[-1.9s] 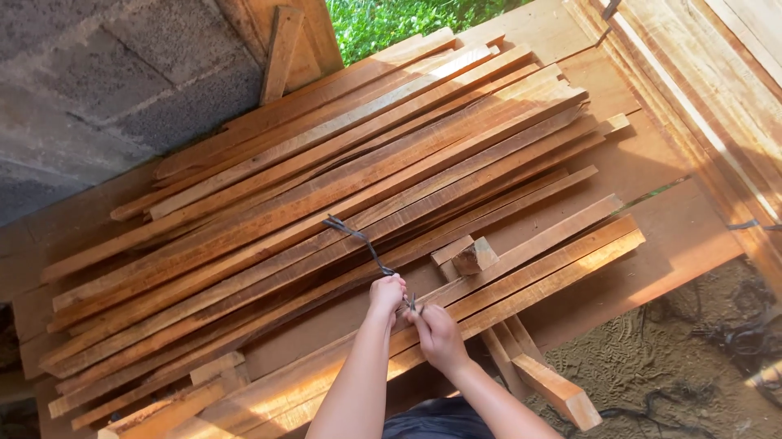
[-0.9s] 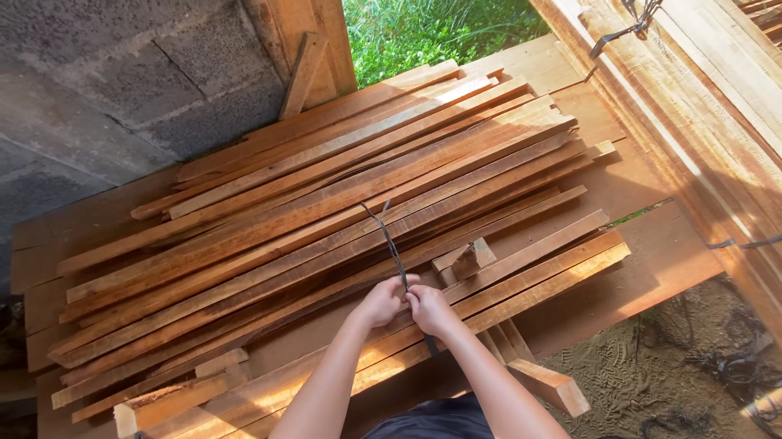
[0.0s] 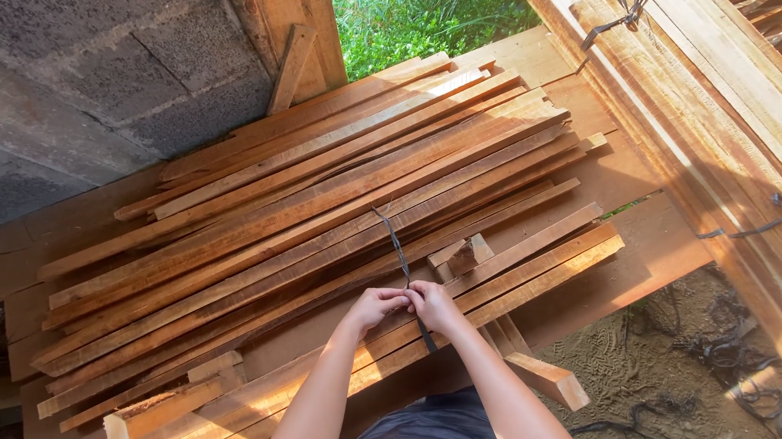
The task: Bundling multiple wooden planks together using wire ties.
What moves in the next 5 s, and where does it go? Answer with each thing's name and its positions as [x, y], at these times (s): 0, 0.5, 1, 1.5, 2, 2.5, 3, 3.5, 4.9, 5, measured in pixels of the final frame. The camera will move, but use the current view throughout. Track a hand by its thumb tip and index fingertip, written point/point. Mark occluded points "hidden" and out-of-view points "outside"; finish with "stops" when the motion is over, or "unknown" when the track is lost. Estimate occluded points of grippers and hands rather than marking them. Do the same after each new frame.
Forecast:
bundle of wooden planks: [363, 343] [363, 343] [363, 343] [363, 343] [363, 343] [363, 343] [363, 343] [363, 343] [334, 381] [334, 390]
black tie strap: [409, 294] [406, 293] [407, 294] [408, 297] [413, 309] [417, 309] [406, 312] [407, 301] [411, 341] [411, 341]
left hand: [409, 302]/[411, 295] [405, 299]/[405, 297] [407, 297]/[408, 296] [403, 291]/[403, 291] [401, 282]/[403, 289] [400, 274]/[406, 282] [398, 272]/[402, 279] [408, 303]/[409, 303] [386, 385]/[366, 316] [397, 385]/[358, 319]
right hand: [408, 293]/[405, 305] [408, 304]/[402, 297] [407, 298]/[418, 310] [422, 310]/[429, 316] [427, 316]/[425, 315] [434, 325]/[426, 335] [409, 299]/[410, 286] [401, 273]/[401, 282] [422, 370]/[407, 298] [402, 366]/[385, 308]

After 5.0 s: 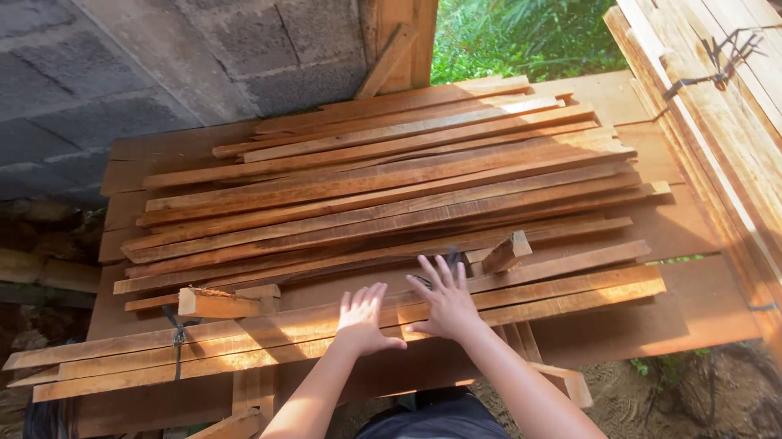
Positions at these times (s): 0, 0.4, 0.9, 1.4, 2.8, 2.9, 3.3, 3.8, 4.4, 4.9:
bundle of wooden planks: [352, 327] [352, 328] [345, 333] [349, 364] [420, 356] [418, 361] [418, 361] [338, 364] [298, 383] [299, 382]
black tie strap: [442, 271] [442, 271] [434, 304] [454, 362] [537, 342] [535, 345] [530, 344] [435, 362] [354, 398] [350, 390]
left hand: [403, 347]/[384, 284] [378, 339]/[350, 297] [375, 348]/[350, 304] [347, 379]/[347, 334] [494, 323]/[483, 332] [495, 322]/[481, 331] [494, 329]/[479, 340] [322, 372]/[349, 388] [270, 372]/[308, 360] [270, 374]/[307, 360]
right hand: [412, 332]/[410, 279] [397, 336]/[406, 292] [403, 337]/[407, 296] [416, 372]/[414, 327] [510, 329]/[483, 329] [507, 329]/[481, 330] [510, 334]/[478, 340] [337, 356]/[349, 343] [282, 373]/[323, 362] [278, 381]/[321, 369]

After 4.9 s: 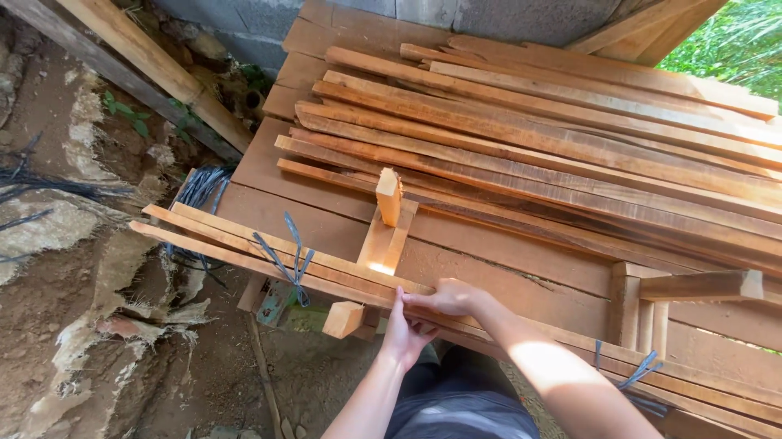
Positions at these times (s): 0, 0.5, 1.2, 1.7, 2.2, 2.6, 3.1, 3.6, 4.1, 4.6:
bundle of wooden planks: [428, 312] [436, 314] [458, 295] [460, 295] [492, 293] [517, 326] [544, 332] [539, 330] [498, 301] [487, 300]
black tie strap: [623, 368] [641, 360] [588, 314] [587, 304] [597, 312] [598, 321] [599, 332] [600, 342] [603, 323] [606, 318]
left hand: [394, 290]/[425, 293] [441, 322]/[449, 331] [461, 302]/[467, 310] [457, 303]/[461, 305] [483, 351]/[464, 355] [587, 384]/[600, 313] [583, 376]/[601, 319] [597, 359]/[594, 303] [522, 303]/[517, 280] [527, 301]/[521, 277]
right hand: [405, 301]/[435, 307] [486, 305]/[481, 302] [490, 292]/[514, 289] [497, 286]/[523, 301] [543, 278]/[543, 281] [628, 389]/[600, 386] [675, 369]/[626, 357] [659, 358]/[611, 356] [540, 296]/[554, 298] [539, 298]/[534, 295]

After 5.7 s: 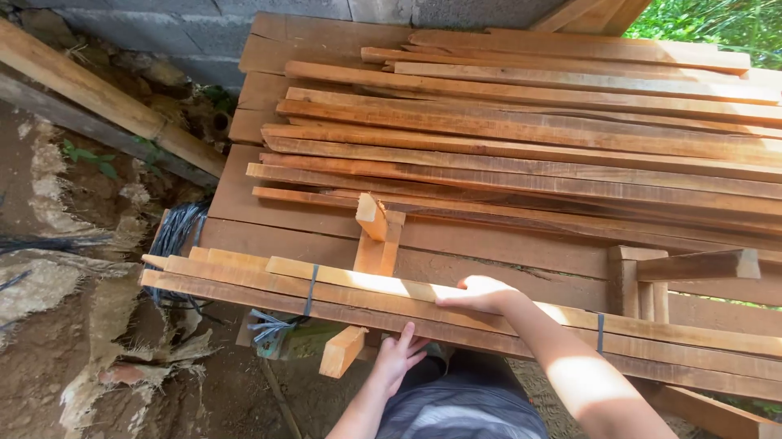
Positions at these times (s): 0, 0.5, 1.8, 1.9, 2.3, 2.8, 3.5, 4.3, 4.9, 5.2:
bundle of wooden planks: [434, 312] [437, 307] [506, 324] [515, 325] [525, 322] [527, 327] [509, 329] [486, 318] [429, 321] [423, 317]
black tie strap: [600, 332] [611, 327] hidden hidden [583, 340] [581, 345] [593, 335] [607, 322] [598, 337] [598, 332]
left hand: [409, 326]/[421, 330] [419, 326]/[427, 324] [646, 334]/[617, 322] [647, 335]/[610, 324] [642, 328]/[607, 321] [650, 324]/[607, 323] [516, 306]/[505, 299] [510, 307]/[510, 310] [398, 317]/[401, 319] [400, 322]/[410, 321]
right hand: [440, 304]/[460, 298] [442, 316]/[470, 289] [643, 355]/[605, 356] [641, 352]/[599, 345] [657, 348]/[610, 340] [653, 339]/[610, 340] [558, 303]/[582, 327] [494, 294]/[507, 306] [415, 314]/[421, 298] [415, 314]/[415, 307]

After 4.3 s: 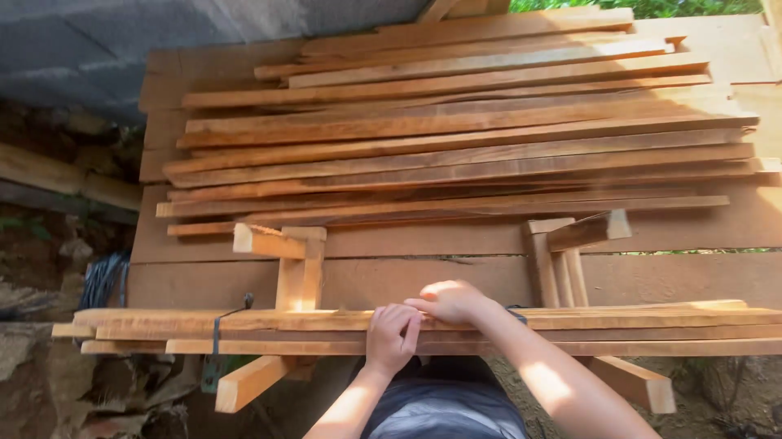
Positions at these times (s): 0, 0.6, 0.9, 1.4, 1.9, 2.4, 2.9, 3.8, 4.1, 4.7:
bundle of wooden planks: [403, 330] [361, 339] [355, 336] [346, 336] [341, 336] [358, 332] [362, 316] [371, 315] [381, 309] [410, 312]
black tie strap: [516, 316] [514, 330] [511, 326] [499, 321] [491, 323] [509, 319] [501, 302] [502, 297] [501, 291] [510, 285]
left hand: [418, 317]/[420, 320] [326, 342]/[337, 341] [332, 346]/[347, 341] [327, 341]/[348, 343] [321, 341]/[343, 338] [323, 335]/[349, 338] [320, 314]/[342, 319] [342, 332]/[356, 330] [402, 366]/[397, 370] [463, 345]/[452, 282]
right hand: [412, 304]/[432, 313] [342, 336]/[357, 316] [341, 335]/[350, 326] [325, 309]/[361, 311] [322, 309]/[346, 313] [398, 302]/[418, 299] [398, 282]/[433, 295] [411, 282]/[425, 288] [416, 293]/[426, 287] [500, 287]/[516, 277]

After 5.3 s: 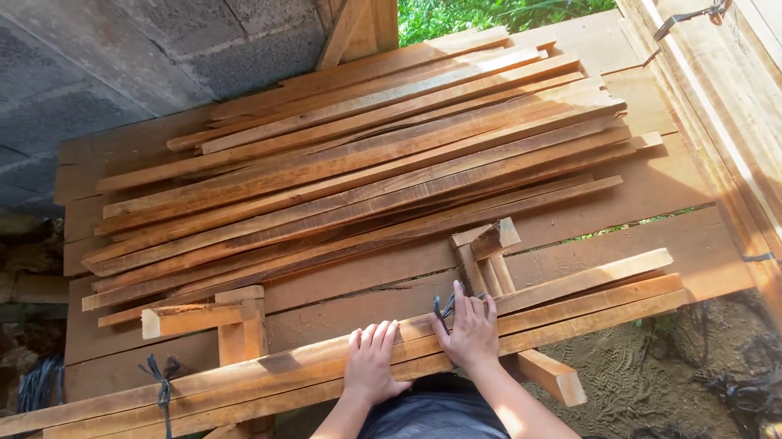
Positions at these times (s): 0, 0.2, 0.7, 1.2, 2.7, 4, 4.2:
bundle of wooden planks: [360, 357] [361, 355] [333, 368] [344, 370] [333, 365] [343, 385] [380, 395]
black tie strap: [444, 311] [439, 311] [441, 325] [457, 320] [451, 314] [522, 361] [635, 387]
left hand: [412, 379]/[393, 321] [412, 378]/[393, 320] [329, 352]/[318, 347] [331, 344]/[320, 361] [334, 363]/[311, 338] [288, 399]/[312, 386] [319, 399]/[344, 385]
right hand: [431, 316]/[463, 282] [429, 317]/[452, 291] [363, 360]/[375, 325] [354, 362]/[387, 343] [352, 365]/[379, 338] [421, 354]/[459, 327] [502, 375]/[535, 332]

